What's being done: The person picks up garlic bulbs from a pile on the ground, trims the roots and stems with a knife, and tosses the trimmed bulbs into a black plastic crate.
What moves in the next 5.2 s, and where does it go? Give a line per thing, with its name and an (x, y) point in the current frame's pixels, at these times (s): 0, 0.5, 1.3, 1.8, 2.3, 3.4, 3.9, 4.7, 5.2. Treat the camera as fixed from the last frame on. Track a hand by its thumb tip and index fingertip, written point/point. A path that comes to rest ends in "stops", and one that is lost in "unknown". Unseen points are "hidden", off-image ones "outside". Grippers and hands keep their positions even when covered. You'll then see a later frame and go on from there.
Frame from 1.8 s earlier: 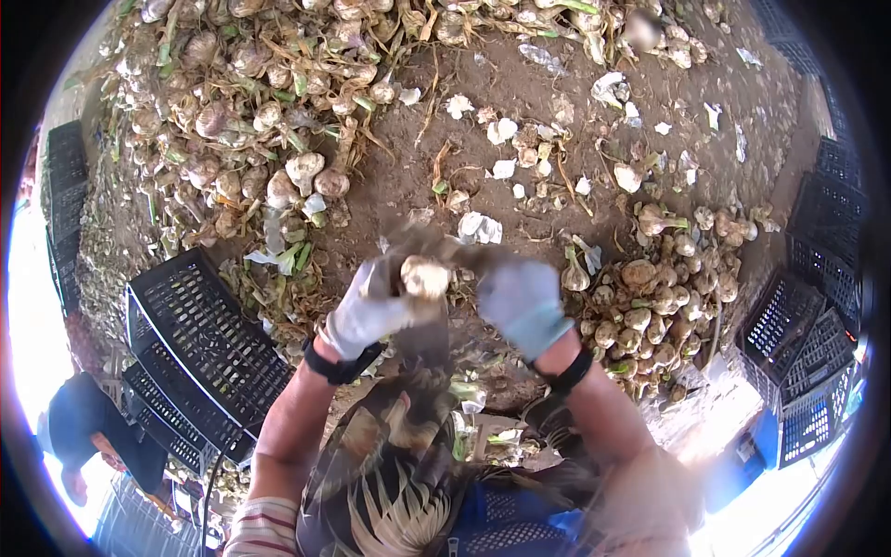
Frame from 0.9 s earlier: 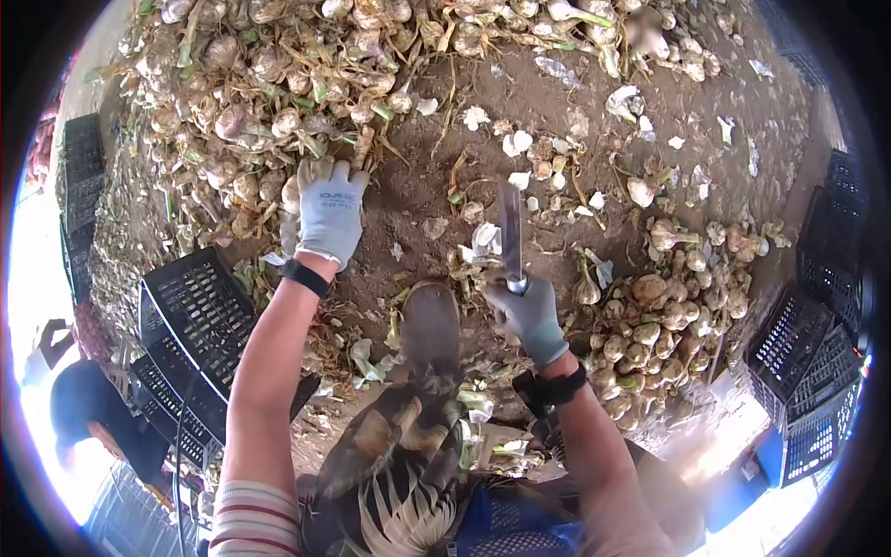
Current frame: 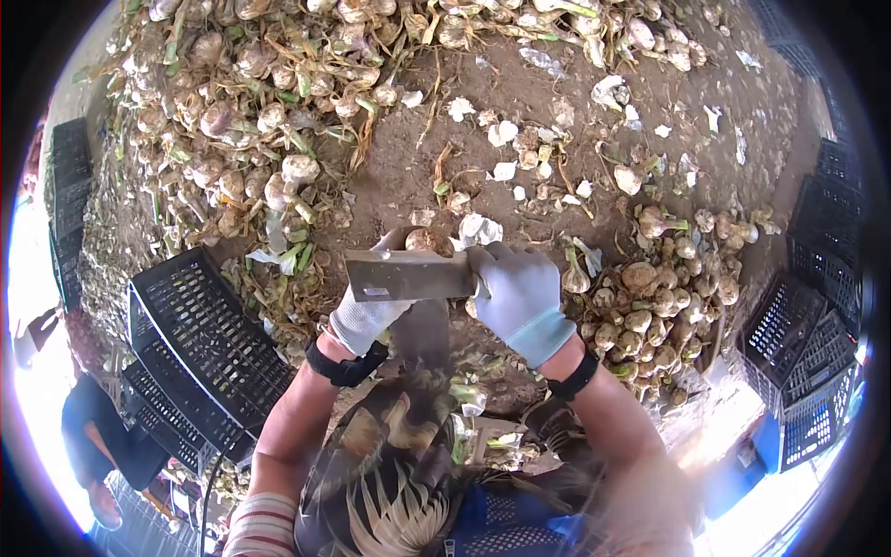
cleaver knife: (415, 277) (444, 248) (474, 237) (495, 171) (417, 234) (402, 280) (523, 195) (496, 197) (482, 199)
garlic bulb: (427, 245) (421, 280) hidden hidden hidden hidden hidden hidden hidden
garlic bulb: (299, 168) (299, 168) (299, 168) (338, 198) (396, 253) hidden (425, 268) (487, 291) hidden
garlic bulb: hidden hidden hidden hidden (331, 240) (331, 240) (331, 240) (331, 240) (360, 243)
left hand: (426, 278)/(418, 229) (434, 307)/(429, 266) (421, 221)/(415, 173) (346, 219)/(335, 178) (404, 278)/(398, 238) (390, 279)/(400, 259) (406, 289)/(424, 251) (496, 316)/(493, 267) (369, 264)/(358, 223)
right hand: (474, 275)/(474, 269) (486, 267)/(486, 260) (461, 289)/(463, 277) (452, 234)/(448, 224) (448, 259)/(451, 250) (446, 293)/(445, 281) (454, 271)/(455, 246) (473, 297)/(472, 279) (449, 260)/(448, 250)

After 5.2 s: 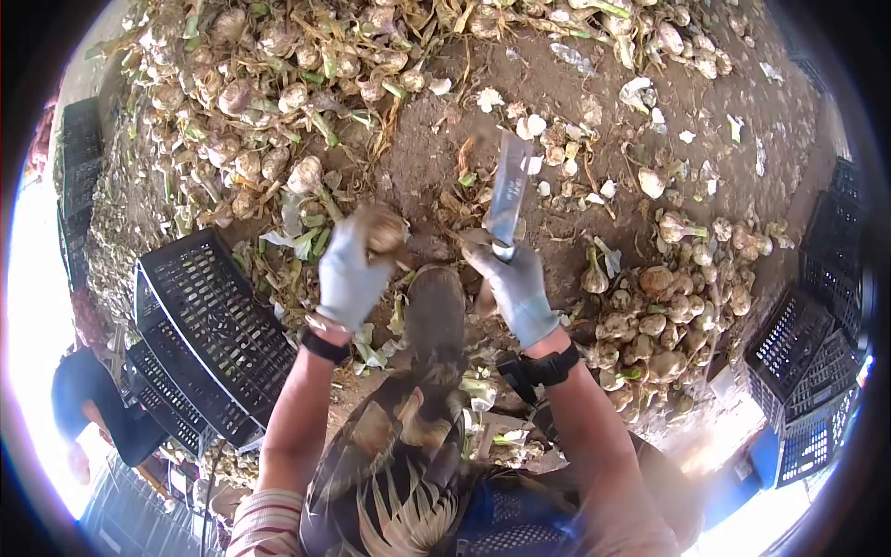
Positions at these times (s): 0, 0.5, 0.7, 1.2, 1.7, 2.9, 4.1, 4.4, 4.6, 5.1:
cleaver knife: (508, 192) (426, 272) (414, 282) (513, 242) (413, 248) (420, 256) (525, 214) (541, 189) (405, 238) (529, 210)
garlic bulb: (381, 230) (414, 242) (425, 246) (454, 313) (389, 261) hidden hidden hidden hidden hidden
garlic bulb with green stem: (305, 175) (305, 175) (305, 175) (305, 175) (305, 175) (402, 230) (443, 283) (441, 274) (413, 269) hidden
handful of garlic husks and stems: hidden hidden hidden hidden hidden hidden (299, 220) (299, 220) (299, 220) (291, 203)
left hand: (389, 252)/(380, 209) (424, 281)/(420, 237) (423, 280)/(404, 234) (442, 313)/(455, 286) (427, 266)/(426, 245) (401, 268)/(399, 219) (445, 303)/(452, 244) (421, 239)/(425, 218) (429, 263)/(429, 247) (329, 214)/(312, 183)
right hand: (472, 252)/(471, 242) (481, 279)/(485, 266) (478, 288)/(481, 280) (514, 266)/(516, 265) (458, 271)/(456, 252) (475, 260)/(481, 253) (509, 265)/(508, 258) (478, 258)/(466, 246) (462, 264)/(460, 254) (484, 270)/(484, 263)

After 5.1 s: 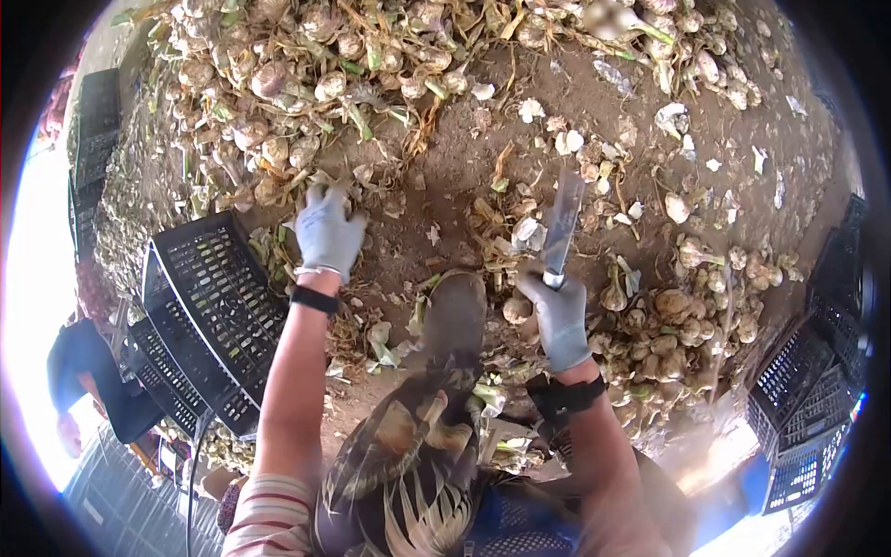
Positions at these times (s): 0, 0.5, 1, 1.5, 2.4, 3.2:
cleaver knife: (562, 226) (556, 212) (595, 226) (518, 285) (678, 213) (645, 215)
handful of garlic husks and stems: (320, 195) (276, 265) hidden hidden hidden hidden
left hand: (359, 209)/(343, 176) (282, 270)/(265, 246) (367, 179)/(346, 144) (369, 281)/(343, 251) (433, 134)/(428, 94) (408, 129)/(383, 101)
right hand: (514, 280)/(513, 274) (511, 276)/(509, 265) (547, 280)/(552, 274) (530, 317)/(546, 300) (634, 249)/(640, 233) (602, 255)/(608, 238)

